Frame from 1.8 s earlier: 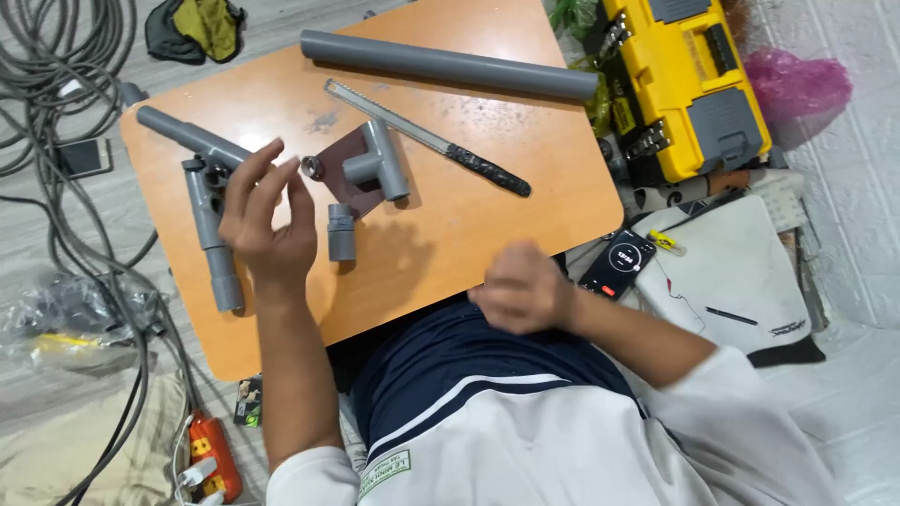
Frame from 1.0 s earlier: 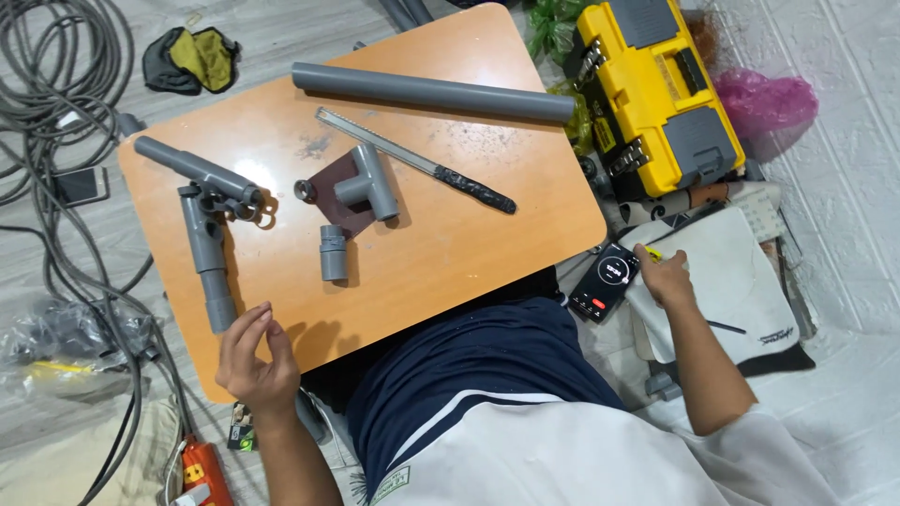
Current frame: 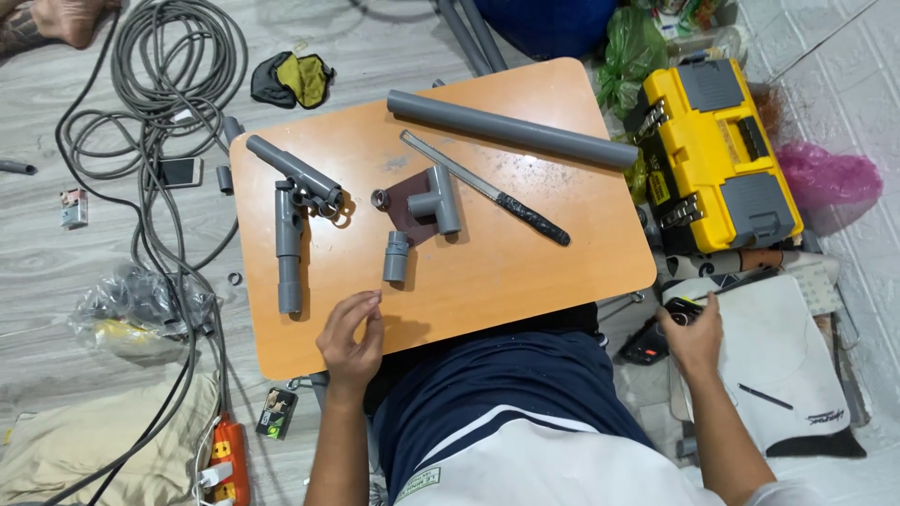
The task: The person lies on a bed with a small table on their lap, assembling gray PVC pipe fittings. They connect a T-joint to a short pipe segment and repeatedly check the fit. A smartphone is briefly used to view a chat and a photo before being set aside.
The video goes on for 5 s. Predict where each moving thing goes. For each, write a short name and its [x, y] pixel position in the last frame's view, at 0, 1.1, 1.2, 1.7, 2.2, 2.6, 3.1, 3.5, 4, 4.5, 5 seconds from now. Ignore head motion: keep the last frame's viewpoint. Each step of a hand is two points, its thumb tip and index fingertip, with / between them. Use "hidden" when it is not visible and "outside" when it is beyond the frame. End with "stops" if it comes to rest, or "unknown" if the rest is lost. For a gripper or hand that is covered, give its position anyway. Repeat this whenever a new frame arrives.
black smartphone: [661, 333] [513, 228] [504, 227] [477, 246] [483, 245] [465, 194] [443, 178] [430, 173] stops
left hand: [374, 303]/[380, 295] [486, 239]/[501, 212] [472, 233]/[488, 212] [450, 250]/[461, 231] [452, 251]/[462, 231] [431, 205]/[440, 184] [417, 194]/[428, 170] [407, 189]/[416, 164] [414, 195]/[419, 167] stops
right hand: [660, 309]/[714, 294] [497, 201]/[551, 133] [499, 201]/[545, 137] [522, 226]/[523, 195] [515, 232]/[514, 198] [501, 188]/[504, 141] [487, 157]/[482, 128] [471, 193]/[459, 158] [461, 200]/[448, 173] stops

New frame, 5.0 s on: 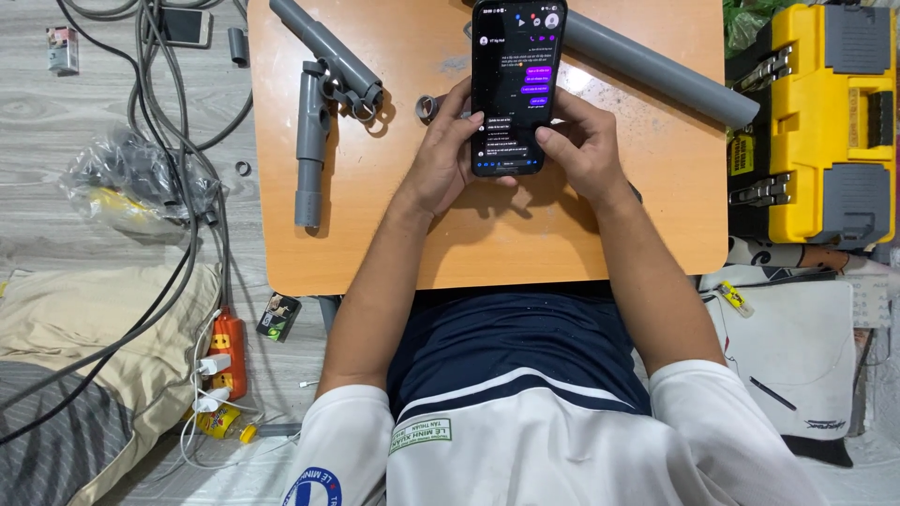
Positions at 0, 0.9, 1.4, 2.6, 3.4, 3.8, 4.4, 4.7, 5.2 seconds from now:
left hand: [481, 114]/[487, 74] [474, 102]/[487, 73] [472, 103]/[486, 72] [494, 129]/[488, 74] [493, 131]/[486, 72] [493, 131]/[487, 75] [493, 130]/[486, 74] [476, 104]/[487, 76] [472, 103]/[484, 71]
right hand: [536, 130]/[525, 91] [531, 135]/[522, 90] [528, 137]/[523, 92] [531, 131]/[522, 93] [528, 134]/[521, 92] [527, 134]/[521, 93] [523, 137]/[521, 90] [522, 139]/[521, 90] [511, 151]/[520, 85]

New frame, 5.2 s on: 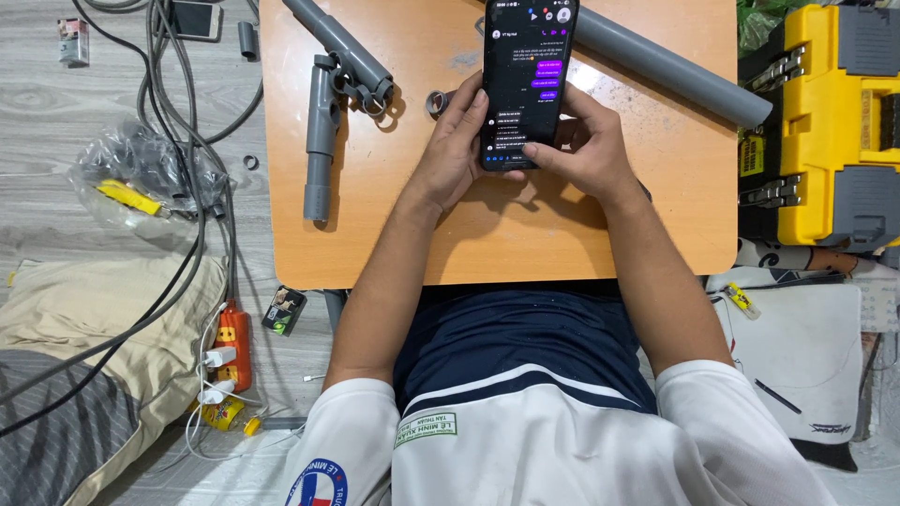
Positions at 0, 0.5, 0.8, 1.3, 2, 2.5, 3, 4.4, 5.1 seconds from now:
black smartphone: [526, 83] [524, 80] [523, 80] [523, 80] [523, 81] [524, 81] [531, 82] [585, 77] [586, 76]
left hand: [485, 98]/[497, 67] [481, 94]/[496, 62] [481, 95]/[495, 64] [481, 94]/[494, 64] [482, 95]/[495, 65] [483, 95]/[495, 64] [490, 99]/[500, 72] [504, 118]/[527, 85] [505, 117]/[528, 87]
right hand: [522, 148]/[533, 81] [514, 159]/[529, 81] [514, 162]/[529, 78] [513, 162]/[529, 78] [513, 164]/[529, 78] [512, 163]/[528, 76] [548, 115]/[537, 78] [535, 129]/[612, 61] [536, 129]/[610, 59]

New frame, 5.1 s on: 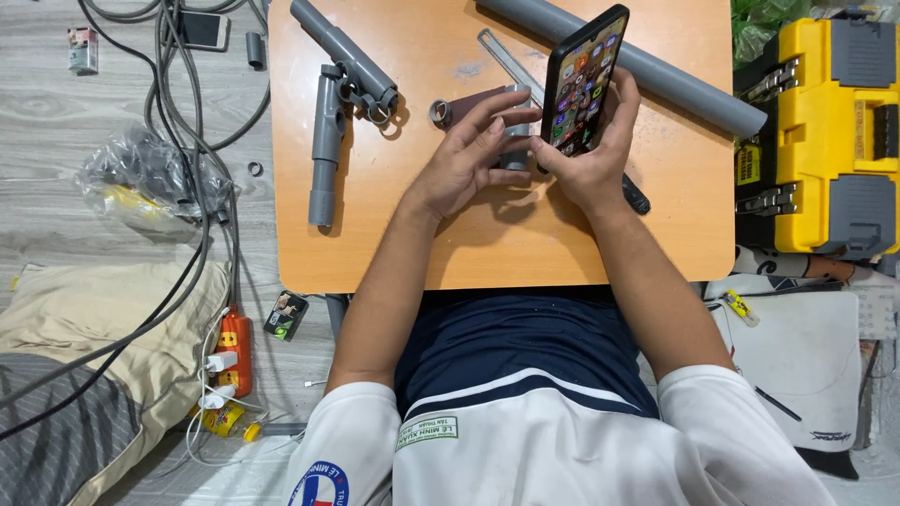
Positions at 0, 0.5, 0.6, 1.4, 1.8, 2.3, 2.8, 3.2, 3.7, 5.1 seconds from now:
black smartphone: [584, 86] [586, 84] [584, 84] [583, 85] [582, 84] [587, 83] [586, 84] [646, 73] hidden [801, 368]
gray PVC T-joint: [516, 138] [516, 138] [516, 138] [516, 138] [516, 138] [516, 138] [516, 138] [516, 138] [516, 138] [493, 131]
short gray PVC pipe ring: [439, 111] [439, 111] [439, 111] [439, 111] [439, 111] [439, 111] [439, 111] [439, 111] hidden [463, 83]
left hand: [506, 125]/[527, 96] [508, 127]/[527, 96] [507, 127]/[527, 95] [507, 125]/[528, 97] [508, 127]/[528, 100] [509, 128]/[529, 102] [510, 129]/[530, 102] [496, 122]/[515, 96] [424, 85]/[433, 71] [466, 96]/[467, 71]
right hand: [535, 137]/[607, 70] [539, 137]/[611, 68] [538, 135]/[609, 69] [535, 137]/[607, 69] [535, 137]/[606, 69] [539, 134]/[609, 67] [541, 134]/[605, 69] [600, 121]/[676, 60] unknown

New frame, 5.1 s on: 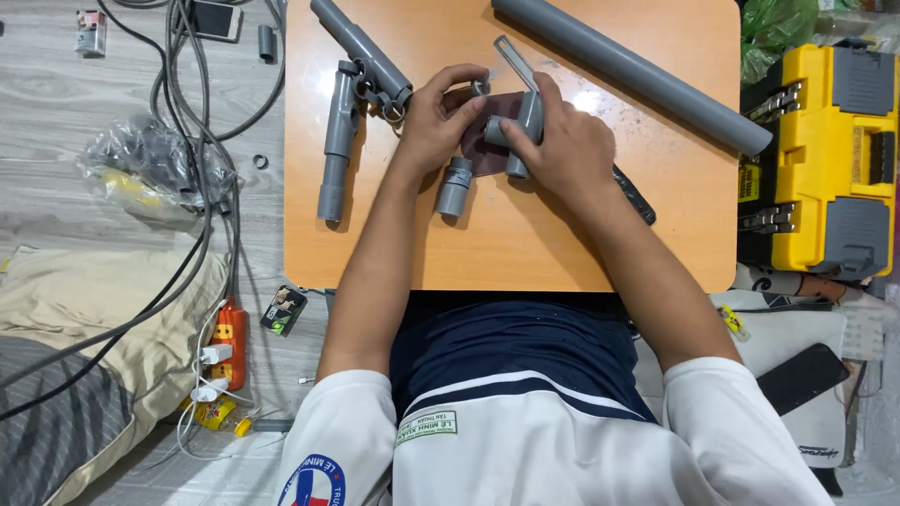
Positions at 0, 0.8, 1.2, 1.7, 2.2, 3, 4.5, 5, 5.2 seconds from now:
gray PVC T-joint: [519, 134] [559, 107] [549, 117] [548, 122] [553, 119] [556, 126] stops
short gray PVC pipe ring: [481, 87] [498, 115] [500, 121] stops
left hand: [484, 100]/[486, 75] [501, 136]/[504, 99] [502, 138]/[506, 103] [501, 130]/[505, 108] [502, 134]/[505, 103] [506, 140]/[509, 109] stops
right hand: [504, 123]/[538, 79] [551, 120]/[570, 83] [538, 130]/[558, 83] [526, 138]/[552, 90] [530, 133]/[559, 86] [539, 125]/[562, 81] stops

